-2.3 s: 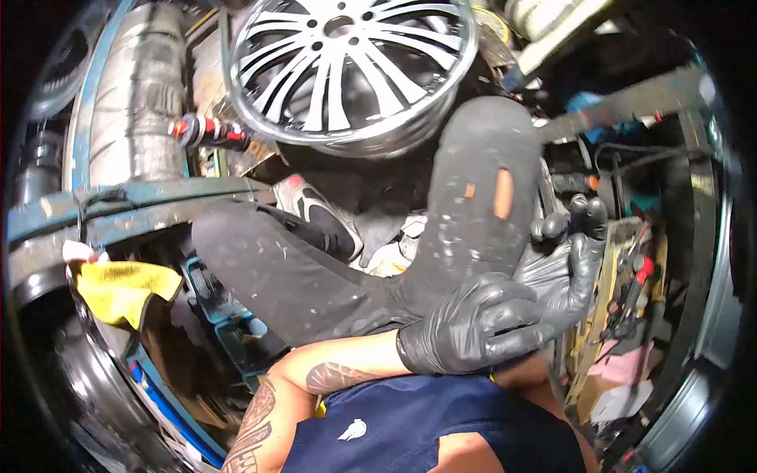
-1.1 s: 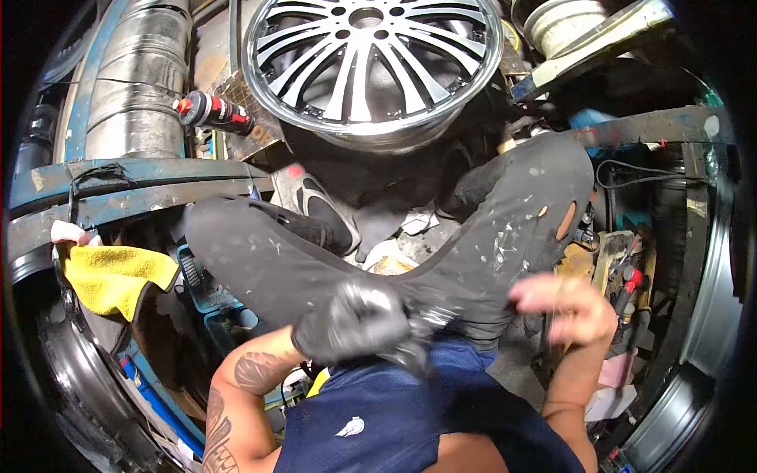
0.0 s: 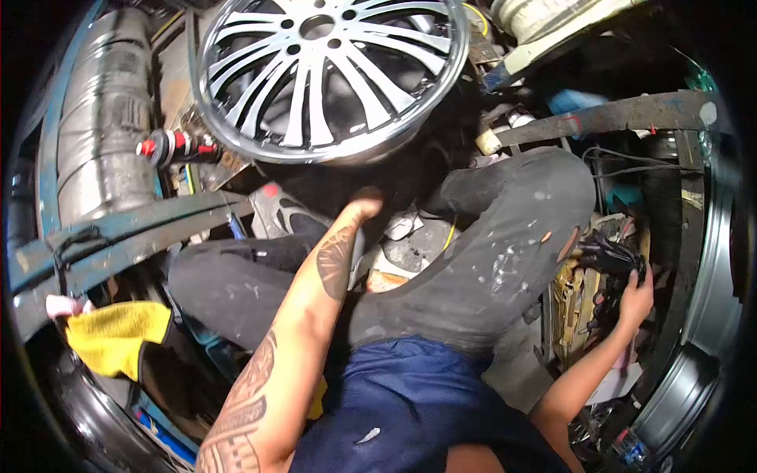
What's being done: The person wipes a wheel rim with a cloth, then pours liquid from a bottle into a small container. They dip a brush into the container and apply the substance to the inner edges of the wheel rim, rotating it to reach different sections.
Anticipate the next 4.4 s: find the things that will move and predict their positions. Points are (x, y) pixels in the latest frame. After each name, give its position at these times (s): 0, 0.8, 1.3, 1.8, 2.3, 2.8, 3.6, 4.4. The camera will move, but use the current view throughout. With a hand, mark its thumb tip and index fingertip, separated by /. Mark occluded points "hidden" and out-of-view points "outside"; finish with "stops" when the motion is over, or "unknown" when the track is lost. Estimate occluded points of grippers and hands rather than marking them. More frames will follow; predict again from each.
small red cap of black paint: hidden hidden hidden hidden (371, 264) (396, 291) (410, 284) (380, 284)
thin paintbrush: hidden hidden hidden (393, 211) (401, 270) (435, 304) hidden hidden
left hand: (377, 202)/(379, 202) (367, 177)/(362, 163) (371, 187)/(366, 168) (376, 217)/(377, 191) (371, 282)/(374, 242) (403, 313)/(399, 274) (404, 305)/(398, 255) (356, 280)/(365, 256)
right hand: (636, 268)/(647, 265) (539, 254)/(585, 235) (540, 254)/(586, 235) (531, 257)/(579, 235) (417, 294)/(423, 272) (445, 299)/(444, 296) (544, 280)/(548, 274) (557, 183)/(575, 191)

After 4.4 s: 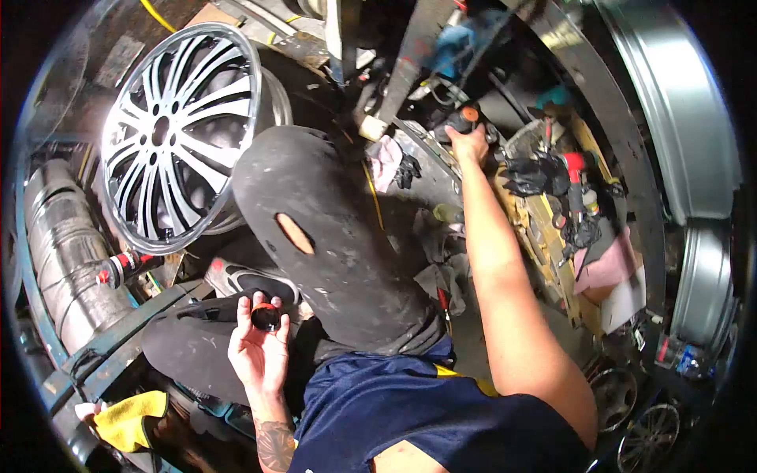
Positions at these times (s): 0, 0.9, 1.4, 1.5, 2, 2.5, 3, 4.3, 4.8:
small red cap of black paint: (266, 317) (276, 318) (273, 330) (272, 331) (273, 332) (277, 308) (281, 308) (309, 307) (275, 304)
thin paintbrush: hidden (394, 335) (329, 361) (331, 363) hidden hidden hidden hidden hidden
plastic bottle with orange cap: (458, 125) (318, 272) (257, 274) (258, 271) (289, 275) (324, 259) (322, 254) (390, 213) (472, 150)
left hand: (243, 321)/(244, 299) (299, 346)/(261, 293) (298, 353)/(257, 304) (297, 355)/(257, 304) (294, 360)/(253, 306) (296, 330)/(256, 296) (300, 330)/(259, 290) (323, 338)/(290, 285) (292, 328)/(263, 283)
right hand: (450, 129)/(476, 126) (360, 289)/(333, 244) (308, 305)/(266, 291) (312, 303)/(266, 294) (335, 292)/(279, 256) (367, 279)/(324, 228) (370, 269)/(313, 228) (422, 244)/(407, 185) (466, 150)/(483, 138)

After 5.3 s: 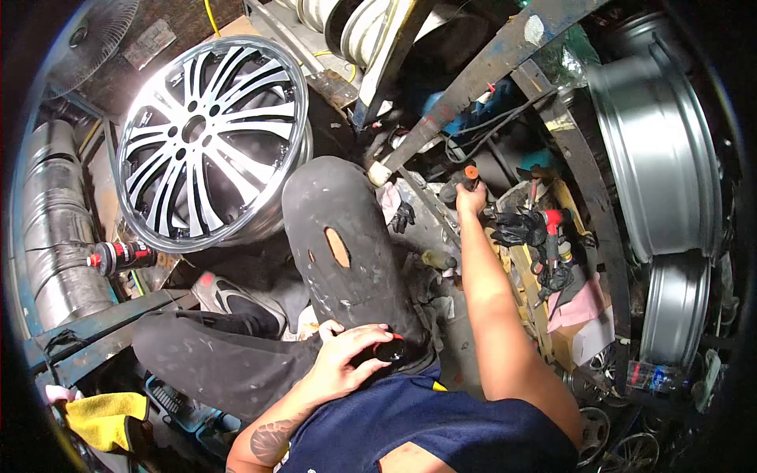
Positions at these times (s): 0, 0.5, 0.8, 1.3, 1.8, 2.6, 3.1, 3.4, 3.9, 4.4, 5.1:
small red cap of black paint: (388, 348) (342, 352) (297, 320) (255, 285) (229, 276) (212, 279) (214, 277) (211, 275) (216, 275) stops
thin paintbrush: hidden hidden hidden (240, 145) (218, 197) (200, 253) (198, 265) (200, 258) (205, 261) (206, 265) (204, 259)
plastic bottle with orange cap: (466, 183) (455, 182) (434, 189) hidden hidden hidden hidden hidden hidden hidden hidden
left hand: (386, 368)/(388, 339) (342, 369)/(335, 339) (295, 338)/(294, 303) (258, 309)/(257, 271) (233, 299)/(227, 260) (221, 297)/(204, 262) (220, 297)/(206, 263) stops
right hand: (458, 183)/(472, 180) (454, 184)/(474, 177) (429, 212)/(439, 197) (232, 87)/(226, 120) (213, 163)/(222, 179) (195, 262)/(205, 253) (192, 278)/(204, 267) (195, 278)/(204, 263) (203, 282)/(205, 266) (203, 283)/(205, 268) (200, 273)/(208, 263)

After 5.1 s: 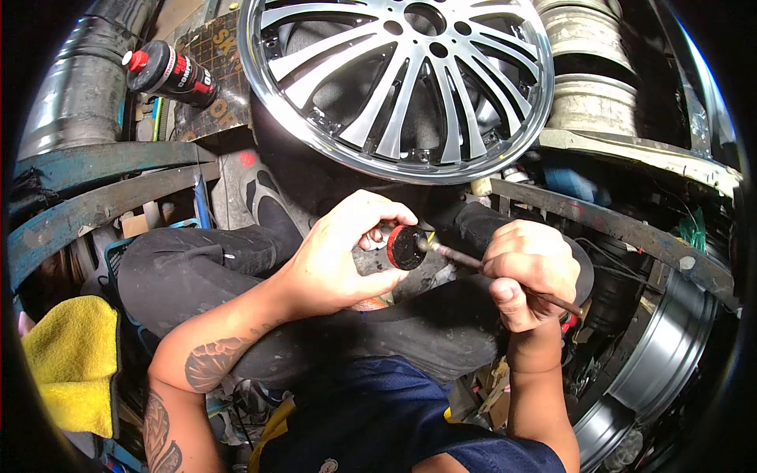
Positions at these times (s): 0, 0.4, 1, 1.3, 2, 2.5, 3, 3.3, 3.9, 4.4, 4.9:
thin paintbrush: (497, 273) (495, 280) (494, 285) (492, 281) (499, 284) (489, 291) (491, 285) (491, 279) (498, 273) (481, 276) (488, 265)
right hand: (475, 283)/(487, 274) (476, 290)/(486, 280) (469, 299)/(483, 286) (459, 298)/(475, 282) (465, 301)/(489, 286) (455, 311)/(485, 296) (461, 303)/(482, 289) (475, 291)/(488, 284) (483, 276)/(490, 271) (487, 275)/(485, 269) (490, 268)/(486, 261)

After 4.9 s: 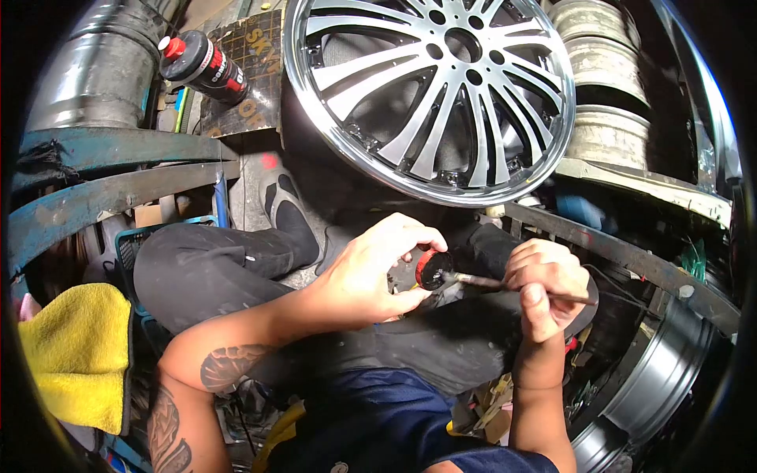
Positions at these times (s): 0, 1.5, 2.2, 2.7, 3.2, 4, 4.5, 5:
thin paintbrush: (517, 287) (547, 296) (534, 295) (544, 282) (545, 275) (521, 304) (526, 299) (519, 301)
right hand: (519, 290)/(514, 283) (534, 287)/(539, 289) (521, 291)/(527, 293) (542, 277)/(540, 280) (562, 267)/(546, 265) (511, 304)/(515, 297) (521, 297)/(518, 290) (502, 303)/(514, 296)

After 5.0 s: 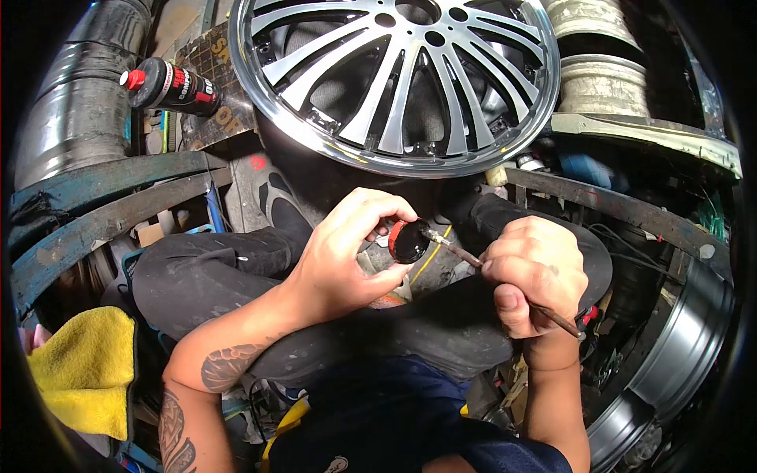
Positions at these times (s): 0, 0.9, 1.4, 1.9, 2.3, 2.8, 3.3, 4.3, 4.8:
thin paintbrush: (499, 279) (499, 276) (493, 283) (498, 278) (507, 263) (530, 252) (525, 247) (491, 283) (501, 275)
right hand: (481, 283)/(490, 274) (484, 278)/(493, 270) (484, 289)/(485, 273) (480, 279)/(486, 276) (507, 263)/(502, 258) (556, 242)/(537, 242) (549, 231)/(531, 233) (486, 281)/(489, 272) (492, 273)/(490, 265)

